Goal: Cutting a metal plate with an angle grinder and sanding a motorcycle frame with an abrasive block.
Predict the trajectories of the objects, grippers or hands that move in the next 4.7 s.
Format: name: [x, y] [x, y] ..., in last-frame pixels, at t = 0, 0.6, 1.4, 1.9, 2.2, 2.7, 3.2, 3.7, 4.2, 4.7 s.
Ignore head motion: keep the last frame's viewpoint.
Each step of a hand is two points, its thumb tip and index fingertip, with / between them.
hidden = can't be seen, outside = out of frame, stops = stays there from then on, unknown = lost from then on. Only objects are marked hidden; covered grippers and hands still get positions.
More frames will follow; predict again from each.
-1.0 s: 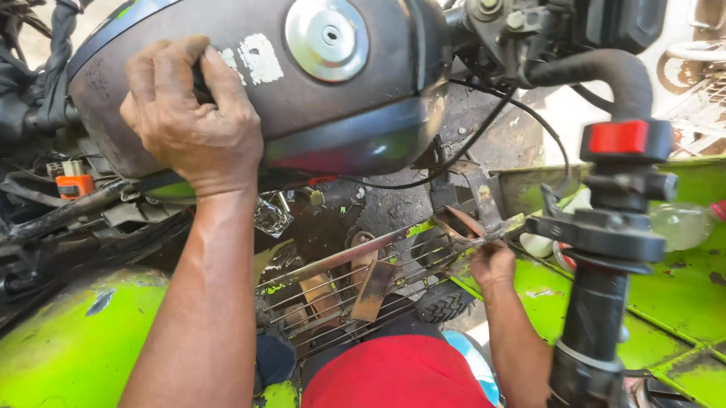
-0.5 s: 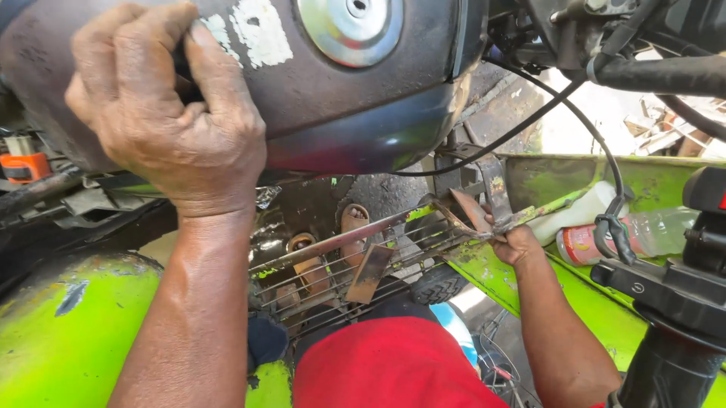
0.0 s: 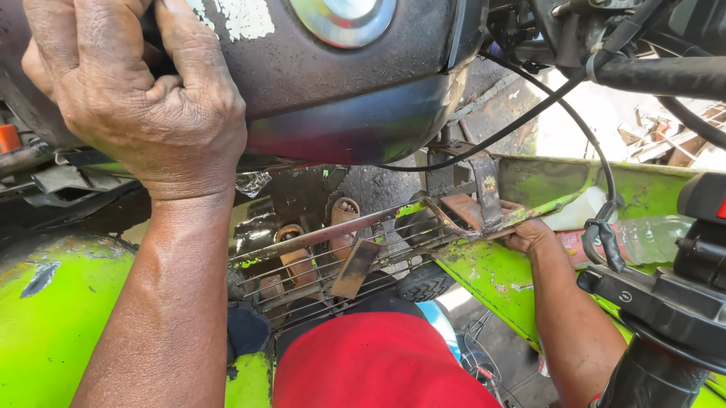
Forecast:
rusty reddish metal plate: [467, 211] [467, 205] [465, 195] [467, 201] [467, 203] [479, 209] [494, 251] [427, 315] [371, 258] [422, 285]
dark brown metal plate: [356, 269] [356, 269] [356, 269] [356, 269] [356, 269] [356, 269] [362, 265] [365, 265] [326, 258] [340, 258]
left hand: outside [171, 3]/[160, 42] [169, 1]/[162, 31] [166, 2]/[157, 52] [166, 0]/[158, 51] [168, 20]/[154, 80] [361, 265]/[344, 254] [364, 276]/[358, 270] [325, 267]/[322, 258] [329, 273]/[329, 260]
right hand: [491, 213]/[486, 202] [488, 196]/[472, 192] [483, 188]/[471, 183] [490, 193]/[477, 193] [487, 196]/[474, 195] [501, 214]/[511, 219] [503, 256]/[510, 258] [440, 318]/[445, 297] [380, 266]/[383, 249] [435, 295]/[429, 289]

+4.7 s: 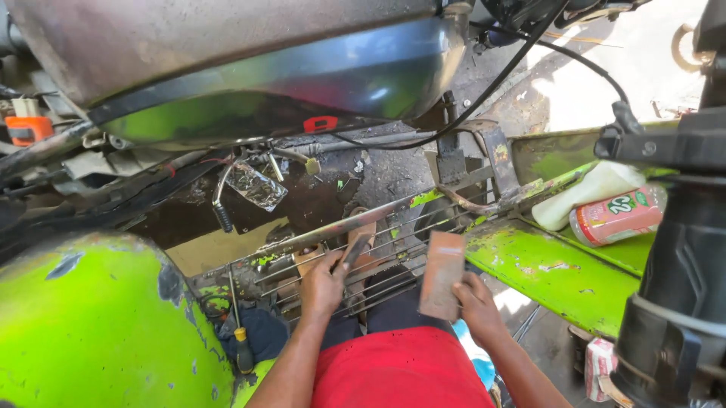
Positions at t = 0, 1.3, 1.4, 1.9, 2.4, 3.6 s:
rusty reddish metal plate: [442, 275] [497, 201] [495, 199] [477, 193] [478, 190] [484, 183]
left hand: [344, 265]/[344, 254] [448, 185]/[456, 190] [447, 183]/[454, 189] [465, 179]/[464, 193] [466, 183]/[447, 178] [470, 173]/[451, 179]
right hand: [456, 284]/[450, 281] [528, 214]/[534, 212] [528, 212]/[531, 209] [509, 206]/[509, 204] [512, 192]/[511, 191] [516, 165]/[510, 172]

